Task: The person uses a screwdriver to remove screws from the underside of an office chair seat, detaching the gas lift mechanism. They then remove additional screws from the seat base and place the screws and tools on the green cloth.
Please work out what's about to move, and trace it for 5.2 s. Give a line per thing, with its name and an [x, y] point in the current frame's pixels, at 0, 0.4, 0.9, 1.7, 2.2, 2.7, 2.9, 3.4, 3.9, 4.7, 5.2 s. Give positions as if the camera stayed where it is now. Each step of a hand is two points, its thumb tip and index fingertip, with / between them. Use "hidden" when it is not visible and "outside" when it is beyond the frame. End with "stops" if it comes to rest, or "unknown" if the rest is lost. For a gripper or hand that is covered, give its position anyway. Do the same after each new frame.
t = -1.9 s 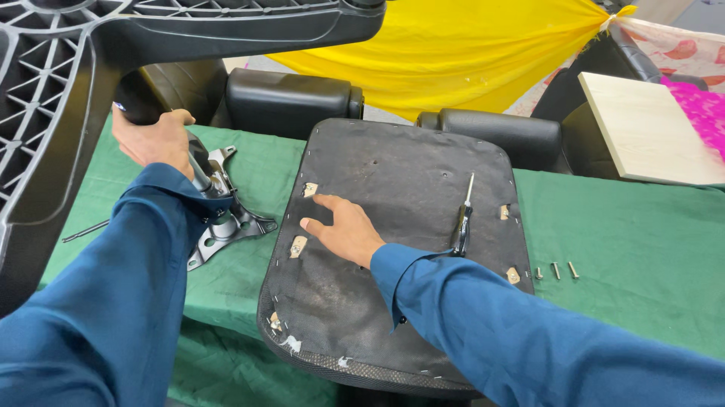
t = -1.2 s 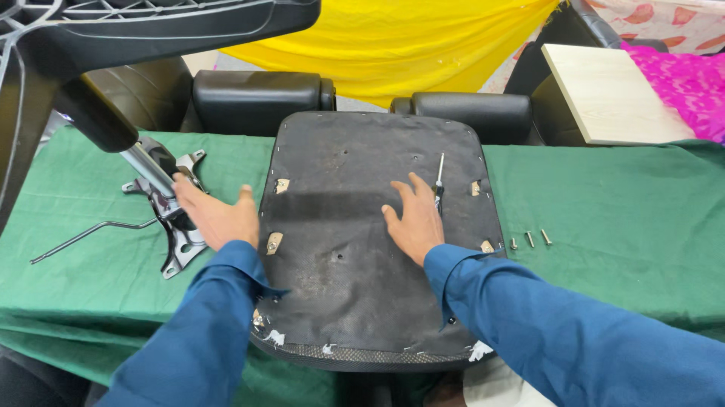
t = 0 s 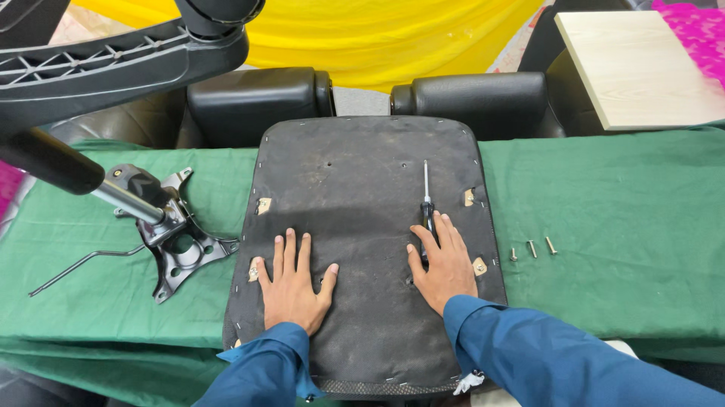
black-handled screwdriver: [427, 208] [427, 208] [430, 239] [429, 232] [422, 232] [366, 243] [329, 268] [273, 314] [232, 308] [185, 349] [168, 371]
black chair seat: [366, 249] [366, 249] [366, 249] [353, 251] [355, 256] [350, 258] [345, 266] [338, 285] stops
left hand: [334, 268]/[303, 233] [334, 272]/[305, 236] [325, 286]/[287, 243] [271, 272]/[234, 259] [265, 276]/[246, 255] [246, 282]/[228, 264] [241, 295]/[221, 273] [232, 311]/[224, 291] [234, 311]/[228, 291] [233, 311]/[227, 291] [239, 312]/[234, 294]
right hand: [412, 249]/[416, 227] [414, 259]/[420, 237] [419, 276]/[433, 240] [423, 285]/[450, 246] [430, 265]/[450, 257] [388, 250]/[399, 230] [331, 247]/[341, 224] [262, 311]/[256, 267] [221, 298]/[231, 259] [169, 349]/[164, 307] [154, 364]/[137, 334]

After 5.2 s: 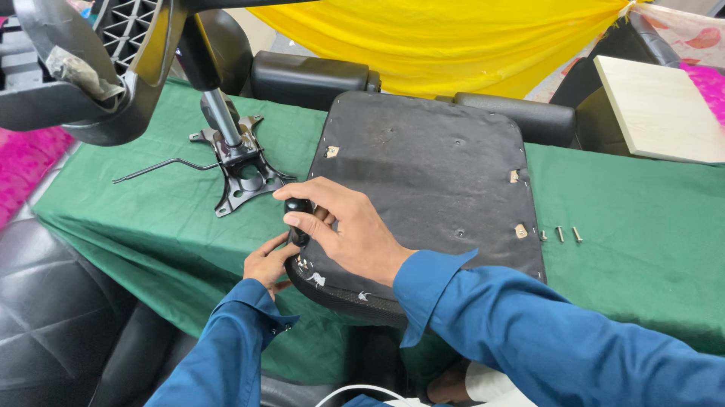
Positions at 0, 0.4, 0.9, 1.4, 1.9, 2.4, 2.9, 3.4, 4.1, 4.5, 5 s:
left hand: [299, 246]/[290, 234] [299, 245]/[291, 234] [300, 244]/[292, 234] [302, 247]/[292, 236] [298, 256]/[288, 252] stops
right hand: [289, 220]/[278, 194] [295, 218]/[287, 194] [301, 209]/[288, 188] [299, 209]/[284, 190] [299, 215]/[285, 194] [284, 213]/[275, 193] [283, 213]/[280, 193] [296, 208]/[279, 194] [290, 197]/[281, 185] [297, 192]/[284, 181] [299, 193]/[282, 181]

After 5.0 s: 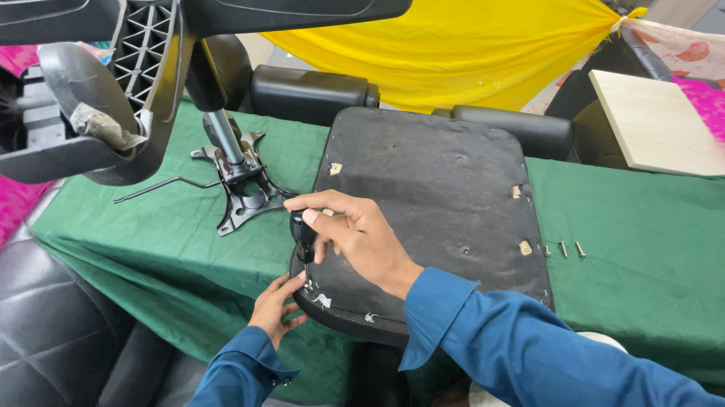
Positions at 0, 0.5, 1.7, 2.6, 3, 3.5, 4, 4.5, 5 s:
right hand: [307, 220]/[289, 207] [303, 222]/[286, 208] [298, 219]/[282, 207] [306, 213]/[299, 197] [316, 205]/[301, 195] [317, 203]/[302, 186] [312, 211]/[301, 192] [312, 220]/[303, 195] [305, 226]/[297, 207]

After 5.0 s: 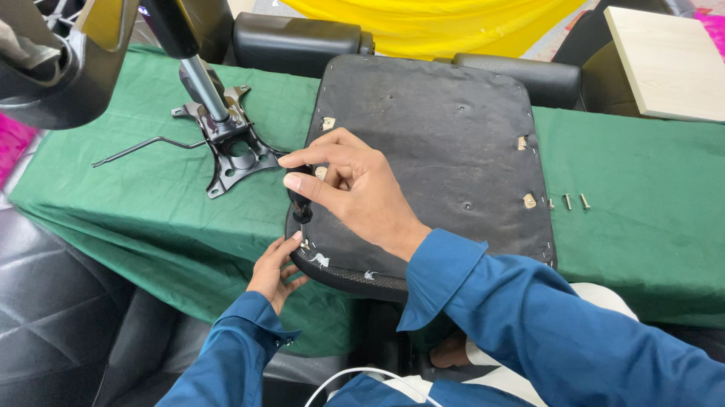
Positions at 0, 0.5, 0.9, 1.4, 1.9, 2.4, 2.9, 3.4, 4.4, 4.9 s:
right hand: [293, 185]/[284, 164] [297, 184]/[290, 165] [309, 171]/[289, 155] [301, 182]/[289, 156] [293, 185]/[284, 165] [295, 183]/[288, 163] [294, 183]/[288, 162] [293, 182]/[285, 164] [292, 179]/[287, 160] [295, 177]/[286, 156]

